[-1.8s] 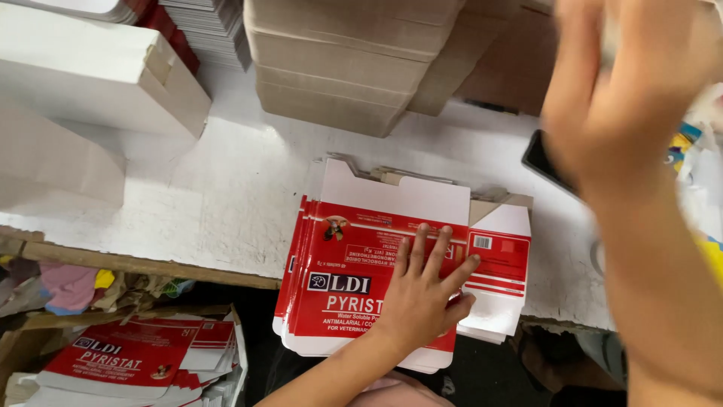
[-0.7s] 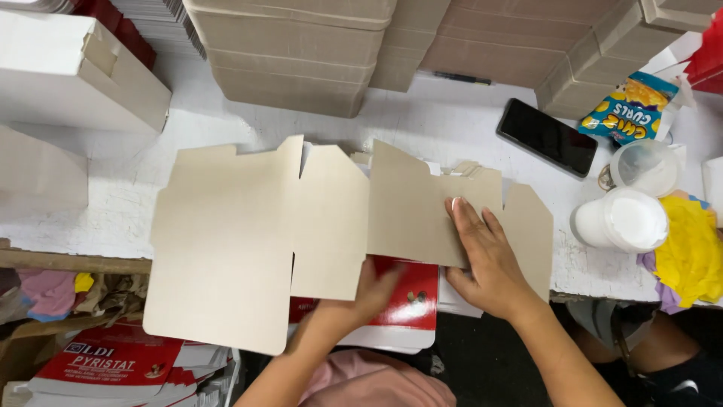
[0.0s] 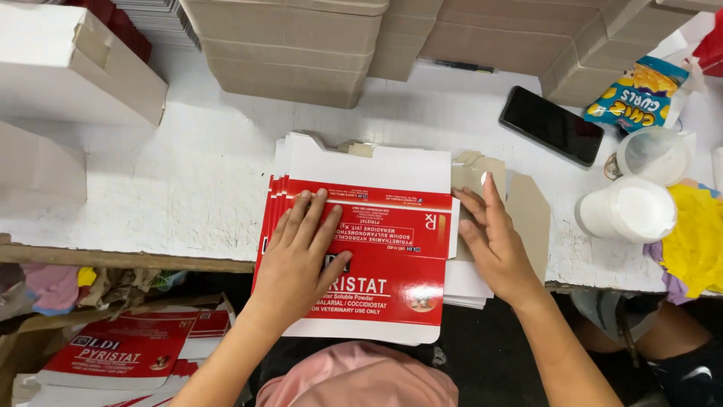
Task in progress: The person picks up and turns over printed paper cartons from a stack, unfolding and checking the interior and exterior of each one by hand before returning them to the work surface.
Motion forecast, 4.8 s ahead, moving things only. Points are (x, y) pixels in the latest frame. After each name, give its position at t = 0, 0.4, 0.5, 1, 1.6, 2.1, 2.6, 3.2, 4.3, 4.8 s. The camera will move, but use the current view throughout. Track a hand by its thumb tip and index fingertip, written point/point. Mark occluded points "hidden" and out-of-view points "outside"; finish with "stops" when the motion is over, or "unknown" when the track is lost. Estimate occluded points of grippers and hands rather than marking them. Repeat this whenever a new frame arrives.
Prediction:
red and white Pyristat carton: (384, 240) (386, 241) (387, 243) (384, 243) (380, 257) (380, 256) (382, 256) (368, 241) (372, 238) (353, 236)
left hand: (348, 255)/(336, 207) (350, 251)/(336, 204) (351, 249)/(335, 204) (375, 346)/(367, 262) (367, 365)/(364, 279) (368, 366)/(363, 280) (368, 366)/(364, 278) (360, 344)/(360, 263) (447, 254)/(451, 210) (448, 257)/(452, 214)
right hand: (462, 225)/(488, 172) (451, 230)/(486, 172) (450, 230)/(484, 172) (445, 234)/(475, 176) (462, 243)/(471, 198) (476, 244)/(451, 227) (543, 266)/(536, 232) (464, 246)/(490, 197) (464, 213)/(509, 151) unknown

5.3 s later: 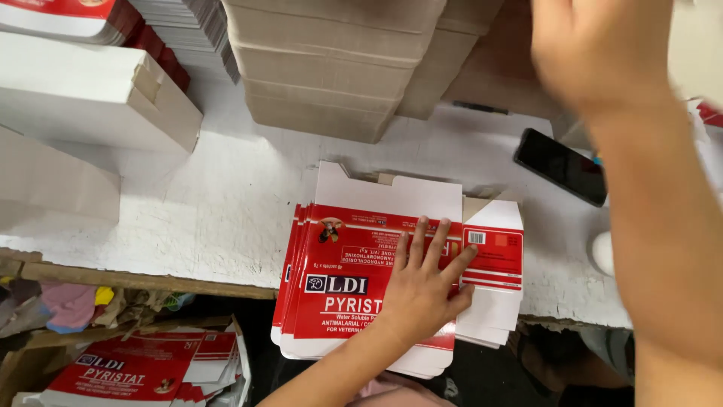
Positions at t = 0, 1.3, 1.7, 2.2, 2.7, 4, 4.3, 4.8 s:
red and white Pyristat carton: (401, 269) (431, 324) (431, 324) hidden hidden hidden hidden hidden
red and white Pyristat carton: (695, 51) (383, 248) (392, 234) (403, 266) (408, 264) (398, 281) (403, 278) (403, 277)
left hand: (469, 290)/(473, 247) (368, 283)/(365, 268) (313, 268)/(330, 218) (362, 283)/(351, 233) (388, 318)/(388, 251) (398, 381)/(401, 303) (404, 386)/(403, 306) (404, 387)/(404, 306)
right hand: (547, 11)/(552, 23) (440, 281)/(454, 226) (480, 256)/(512, 203) (467, 261)/(518, 203) (472, 262)/(515, 205) (641, 288)/(637, 263) (488, 266)/(482, 246) (486, 264)/(476, 251)

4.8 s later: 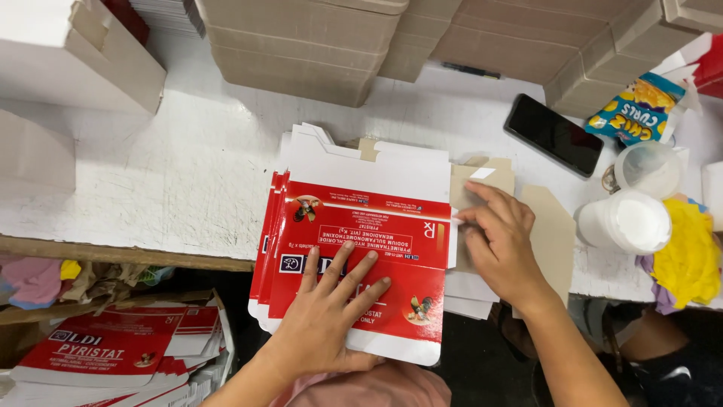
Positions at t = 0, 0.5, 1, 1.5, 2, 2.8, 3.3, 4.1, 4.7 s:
red and white Pyristat carton: (384, 249) (384, 251) (381, 247) (381, 246) (384, 240) (381, 235) (384, 241) (406, 315) (406, 315)
red and white Pyristat carton: hidden hidden hidden hidden hidden hidden outside (354, 233) (336, 210)
left hand: (383, 359)/(384, 279) (384, 358)/(384, 279) (371, 354)/(381, 279) (374, 354)/(382, 277) (419, 313)/(409, 249) (451, 254)/(453, 208) (453, 258)/(454, 212) (446, 259)/(440, 238) (348, 247)/(350, 206)
right hand: (471, 234)/(460, 221) (471, 251)/(458, 236) (580, 268)/(581, 226) (457, 255)/(495, 210) (451, 251)/(492, 208) outside outside (462, 262)/(469, 211) (454, 262)/(475, 201)

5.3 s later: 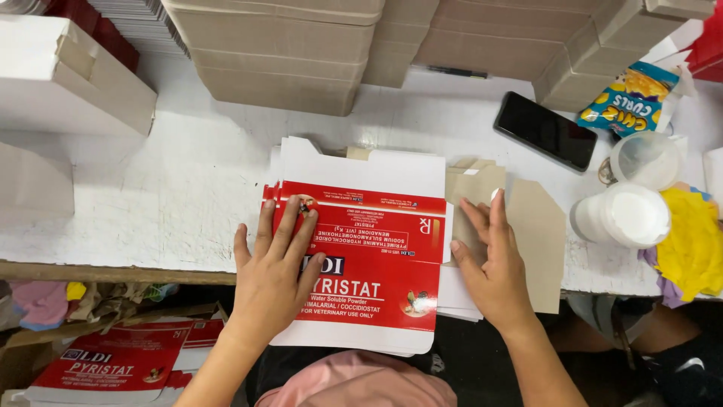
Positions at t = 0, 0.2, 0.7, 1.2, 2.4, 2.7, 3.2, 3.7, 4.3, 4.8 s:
left hand: (320, 258)/(310, 212) (320, 261)/(311, 213) (383, 335)/(391, 259) (381, 364)/(392, 290) (386, 366)/(390, 290) (384, 363)/(389, 290) (385, 365)/(389, 287) (373, 356)/(387, 286) (408, 357)/(393, 279) (442, 257)/(445, 214)
right hand: (455, 243)/(503, 188) (452, 245)/(492, 189) (443, 250)/(481, 192) (471, 247)/(494, 192) (466, 239)/(446, 216) (466, 240)/(445, 220) (562, 267)/(560, 228) (455, 262)/(476, 214) (441, 263)/(480, 213) (471, 160)/(521, 72)

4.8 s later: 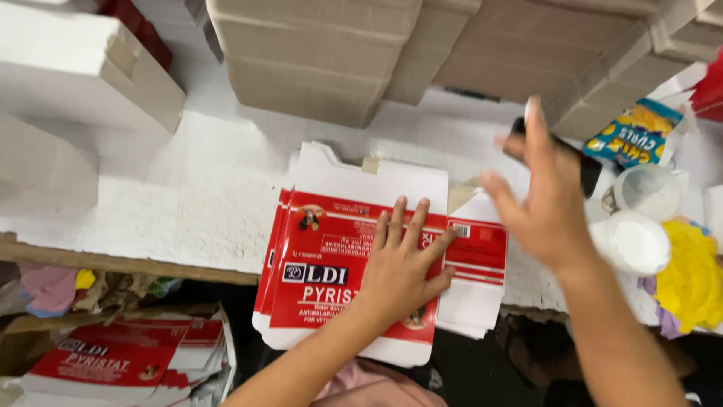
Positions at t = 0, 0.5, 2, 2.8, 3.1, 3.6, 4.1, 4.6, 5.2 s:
red and white Pyristat carton: (384, 258) (387, 255) (397, 310) hidden hidden hidden hidden hidden hidden
red and white Pyristat carton: hidden hidden (360, 235) (389, 254) (390, 255) (388, 255) (386, 267) (383, 261) (380, 261)
left hand: (451, 270)/(457, 229) (453, 274)/(451, 226) (386, 265)/(386, 240) (361, 264)/(355, 219) (363, 261)/(353, 217) (390, 345)/(388, 260) (379, 365)/(383, 278) (381, 356)/(382, 277) (382, 365)/(381, 278)
right hand: (486, 180)/(539, 102) outside (418, 282)/(451, 216) (456, 249)/(488, 196) (451, 251)/(480, 197) (447, 251)/(474, 200) (597, 253)/(642, 233) (595, 256)/(637, 240) (493, 267)/(486, 246)

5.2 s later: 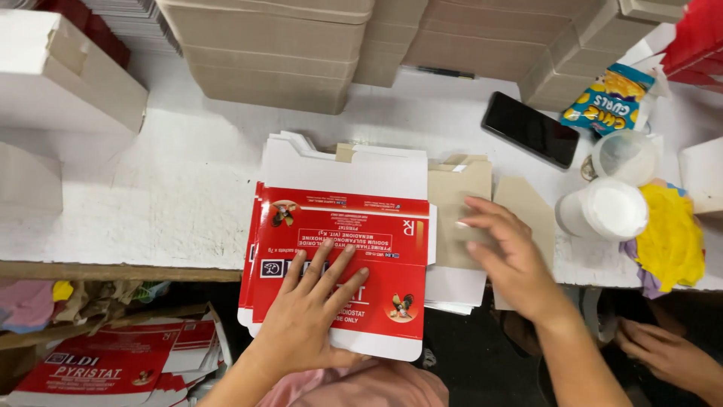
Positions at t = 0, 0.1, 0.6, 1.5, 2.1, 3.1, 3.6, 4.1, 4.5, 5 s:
red and white Pyristat carton: (361, 251) (361, 250) (364, 250) (363, 250) (363, 245) (359, 244) (361, 244) (395, 317) stops
red and white Pyristat carton: hidden hidden hidden hidden hidden outside (317, 86) (328, 236) (334, 240) (326, 218)
left hand: (371, 356)/(363, 268) (373, 357)/(362, 270) (374, 358)/(362, 270) (364, 349)/(361, 269) (369, 357)/(360, 265) (432, 265)/(432, 220) (433, 264)/(433, 219) (429, 265)/(425, 245) (432, 270)/(426, 251) (290, 265)/(285, 243)
right hand: (476, 247)/(467, 227) (448, 236)/(442, 215) (448, 232)/(436, 215) (443, 255)/(458, 206) (428, 255)/(458, 206) outside unknown

